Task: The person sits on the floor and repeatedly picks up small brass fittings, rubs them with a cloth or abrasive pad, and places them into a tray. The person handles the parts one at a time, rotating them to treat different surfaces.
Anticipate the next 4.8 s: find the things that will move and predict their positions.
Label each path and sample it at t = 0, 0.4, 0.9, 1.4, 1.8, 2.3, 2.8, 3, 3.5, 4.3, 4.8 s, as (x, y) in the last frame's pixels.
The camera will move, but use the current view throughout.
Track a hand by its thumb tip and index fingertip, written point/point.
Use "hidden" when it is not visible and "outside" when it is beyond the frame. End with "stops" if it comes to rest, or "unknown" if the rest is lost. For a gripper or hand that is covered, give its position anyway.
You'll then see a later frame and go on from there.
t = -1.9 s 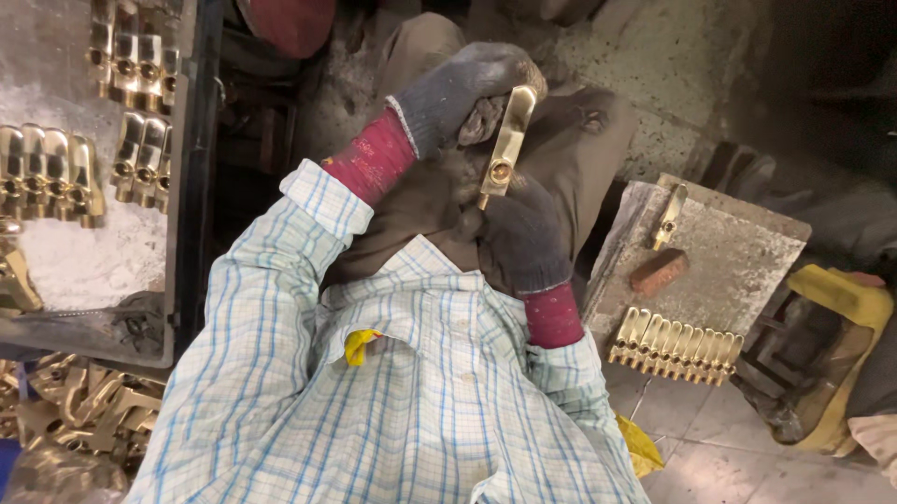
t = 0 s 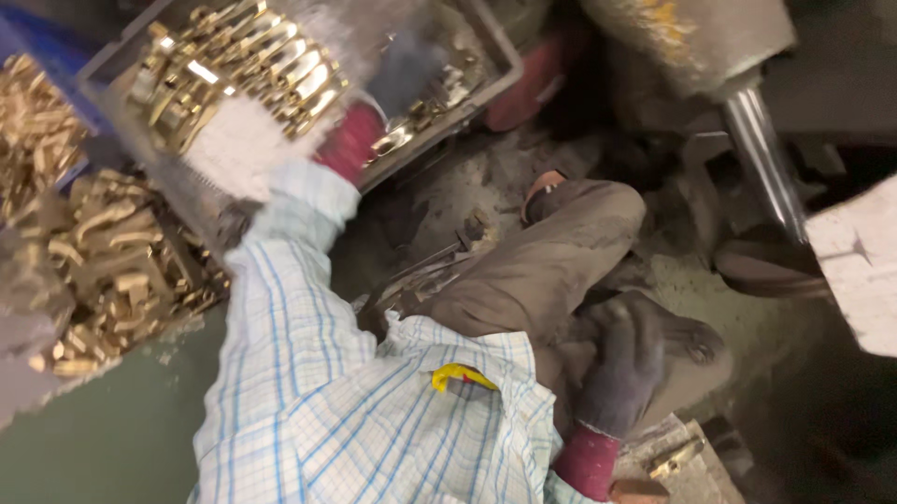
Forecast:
reddish-brown polishing compound bar: (638, 491) (638, 491) (638, 491) (705, 460) (736, 476) (752, 318) (749, 282) (752, 299) (672, 480) stops
dirty grey-brown rag: hidden hidden hidden (652, 225) (687, 233) hidden hidden hidden (702, 259) (706, 230) hidden
left hand: (478, 46)/(468, 23) (574, 258)/(578, 232) (608, 263)/(619, 244) (654, 235)/(660, 219) (673, 247)/(691, 235) (741, 295)/(749, 290) (745, 264)/(738, 268) (725, 262)/(733, 263) (726, 248)/(724, 245) (730, 220)/(717, 226) (658, 170)/(659, 168)
right hand: (602, 321)/(610, 307) (678, 313)/(684, 287) (698, 371)/(719, 361) (693, 448)/(724, 487) (732, 482)/(751, 482) (754, 316)/(795, 303) (752, 284)/(772, 276) (775, 312)/(793, 290) (685, 476)/(691, 490) outside outside

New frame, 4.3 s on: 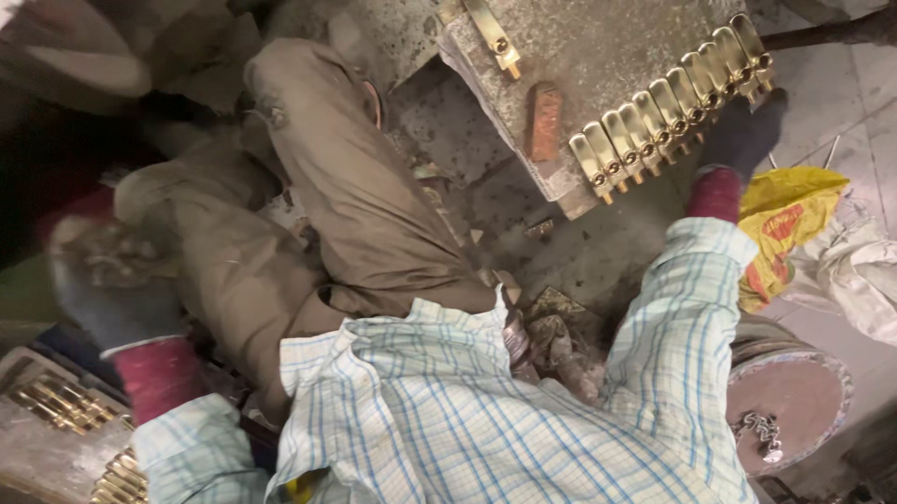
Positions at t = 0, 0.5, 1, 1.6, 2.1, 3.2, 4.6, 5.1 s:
polished brass tap fitting: (754, 55) (741, 63) (770, 59) (328, 156) (158, 139) (177, 113) (204, 96) (217, 86)
dirty grey-brown rag: (109, 252) hidden hidden (279, 200) (162, 169) hidden (210, 148) (224, 143)
left hand: (74, 245)/(102, 237) (105, 264)/(105, 261) (131, 255)/(114, 243) (241, 184)/(255, 154) (87, 132)/(123, 129) (94, 131)/(122, 135) (182, 133)/(184, 120) (172, 118)/(189, 111)
right hand: (743, 96)/(769, 83) (769, 82)/(780, 70) (801, 79)/(824, 70) (377, 158)/(372, 139) (181, 155)/(172, 143) (213, 119)/(209, 113) (194, 69)/(190, 69) (224, 70)/(217, 55)

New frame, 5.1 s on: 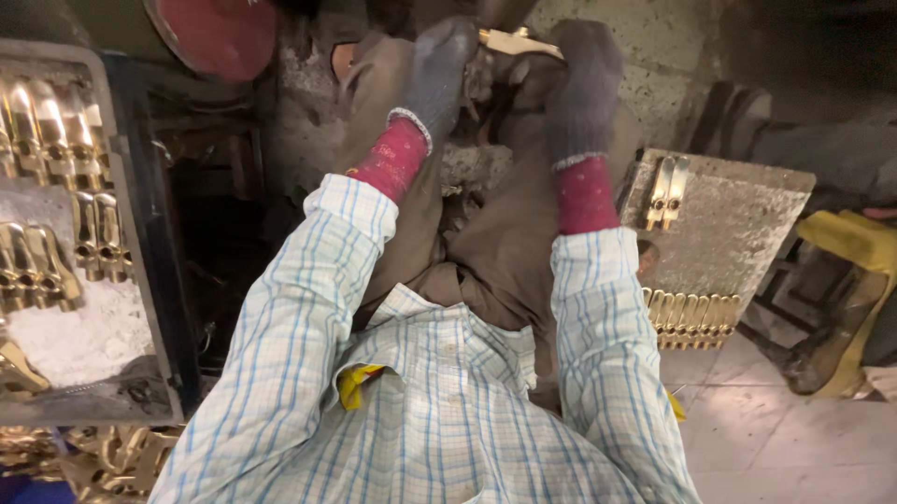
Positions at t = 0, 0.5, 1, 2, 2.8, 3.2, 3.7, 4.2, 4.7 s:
polished brass tap fitting: (519, 43) (524, 53) (514, 55) (503, 40) (505, 46) (516, 63) (511, 49) (498, 35) (488, 22)
dirty grey-brown rag: (476, 80) (475, 82) (484, 73) (477, 63) (478, 67) (487, 75) (485, 66) (484, 65) (459, 45)
left hand: (470, 24)/(485, 35) (467, 29)/(487, 53) (472, 16)/(495, 35) (468, 14)/(489, 27) (490, 49)/(484, 34) (497, 55)/(498, 31) (474, 20)/(495, 34) (487, 27)/(498, 23) outside
right hand: (548, 50)/(556, 36) (546, 67)/(550, 68) (508, 71)/(503, 76) (503, 66)/(502, 63) (506, 72)/(521, 45) (520, 76)/(530, 61) (516, 70)/(516, 64) (509, 86)/(509, 42) (512, 55)/(510, 51)

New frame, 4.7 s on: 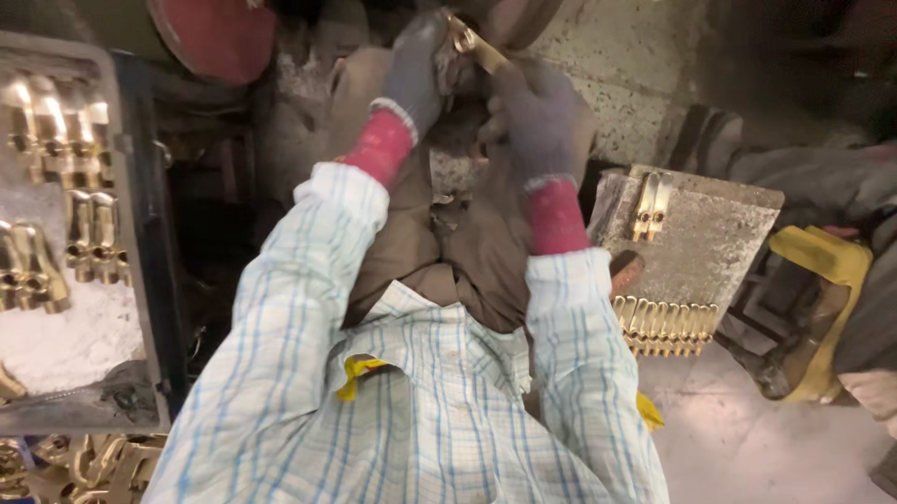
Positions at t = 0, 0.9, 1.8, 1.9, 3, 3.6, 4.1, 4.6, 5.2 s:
polished brass tap fitting: (478, 48) (489, 72) (480, 58) (480, 55) (507, 165) (504, 107) (499, 86) (496, 119) (491, 111)
dirty grey-brown rag: (448, 67) (446, 103) (429, 104) (430, 101) hidden (480, 97) (472, 113) (463, 131) (472, 126)
left hand: (437, 21)/(456, 21) (435, 49)/(447, 59) (441, 51)/(446, 45) (441, 46)/(447, 49) (429, 141)/(433, 135) (475, 52)/(487, 67) (474, 96)/(473, 49) (465, 81)/(490, 83) (471, 75)/(484, 67)
right hand: (502, 79)/(500, 75) (541, 69)/(539, 52) (477, 83)/(511, 51) (477, 83)/(506, 60) (497, 178)/(494, 141) (488, 134)/(488, 146) (489, 91)/(487, 86) (494, 164)/(508, 129) (479, 168)/(477, 154)

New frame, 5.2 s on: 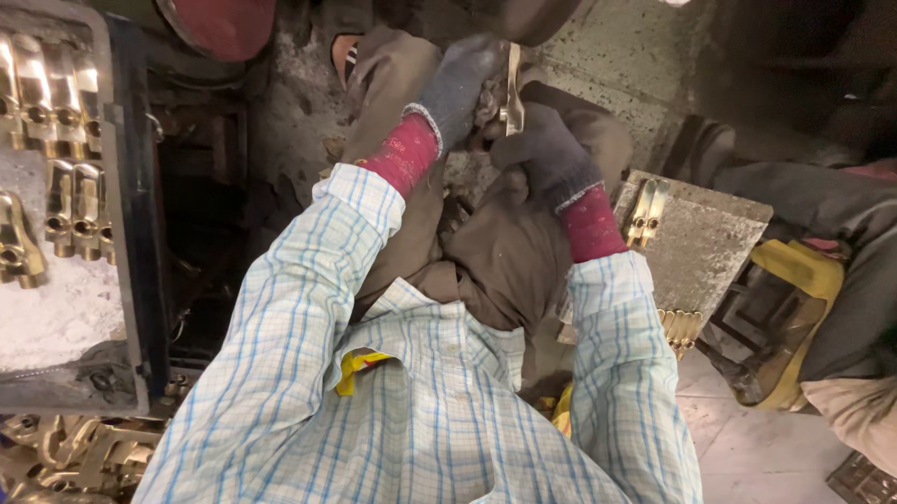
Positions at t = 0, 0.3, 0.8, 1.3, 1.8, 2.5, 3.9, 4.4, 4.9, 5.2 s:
polished brass tap fitting: (513, 90) (506, 73) (493, 90) (497, 69) (502, 61) (512, 97) (297, 183) hidden hidden hidden
dirty grey-brown rag: (489, 106) (487, 101) (473, 113) (475, 90) (482, 92) (460, 115) hidden hidden hidden hidden
left hand: (493, 53)/(506, 45) (488, 46)/(503, 43) (486, 77)/(491, 74) (487, 75)/(493, 60) (487, 62)/(498, 59) (471, 43)/(485, 65) (378, 187)/(371, 172) unknown
right hand: (499, 147)/(497, 132) (511, 106)/(495, 104) (490, 142)/(482, 143) (494, 109)/(493, 119) (491, 106)/(492, 123) (541, 112)/(538, 104) (368, 208)/(362, 179) (435, 202)/(447, 171) (663, 204)/(679, 181) (656, 240)/(691, 245)

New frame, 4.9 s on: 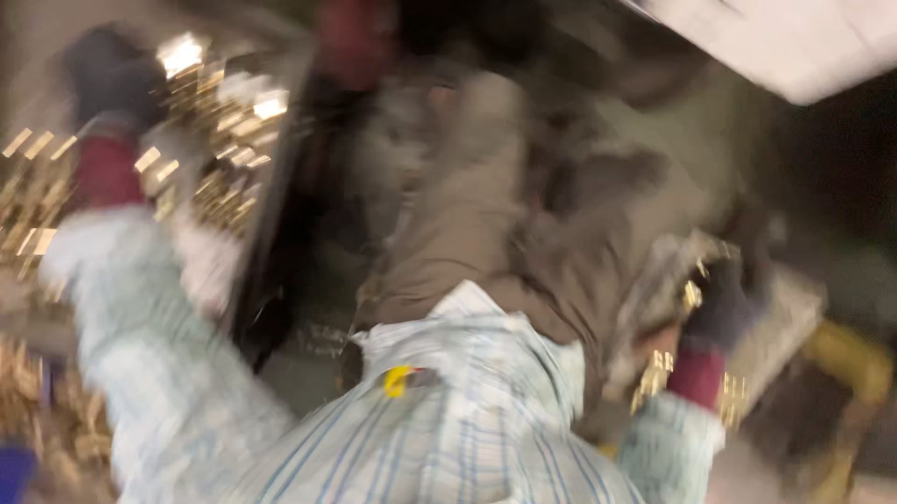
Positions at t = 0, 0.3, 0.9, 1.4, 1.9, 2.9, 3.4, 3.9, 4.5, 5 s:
polished brass tap fitting: (165, 204) (165, 204) (165, 204) (165, 204) (165, 204) (165, 204) (165, 204) (153, 209) (598, 188) (646, 207)
reddish-brown polishing compound bar: (658, 326) (658, 326) (697, 289) (644, 138) (709, 284) hidden hidden hidden (741, 328) (741, 328)
left hand: (100, 7)/outside (406, 134)/(408, 124) (440, 140)/(436, 114) (520, 173)/(531, 148) (489, 216)/(489, 187) (172, 223)/(164, 222) (185, 216)/(175, 225) (134, 242)/(161, 248) (526, 201)/(544, 208) (584, 186)/(586, 196)
right hand: (726, 259)/(744, 240) (707, 293)/(742, 303) (722, 294)/(737, 280) (684, 128)/(668, 111) (734, 281)/(739, 268) (666, 238)/(722, 215) (627, 206)/(667, 186) (624, 208)/(655, 172) (641, 205)/(640, 177) (684, 215)/(686, 220)

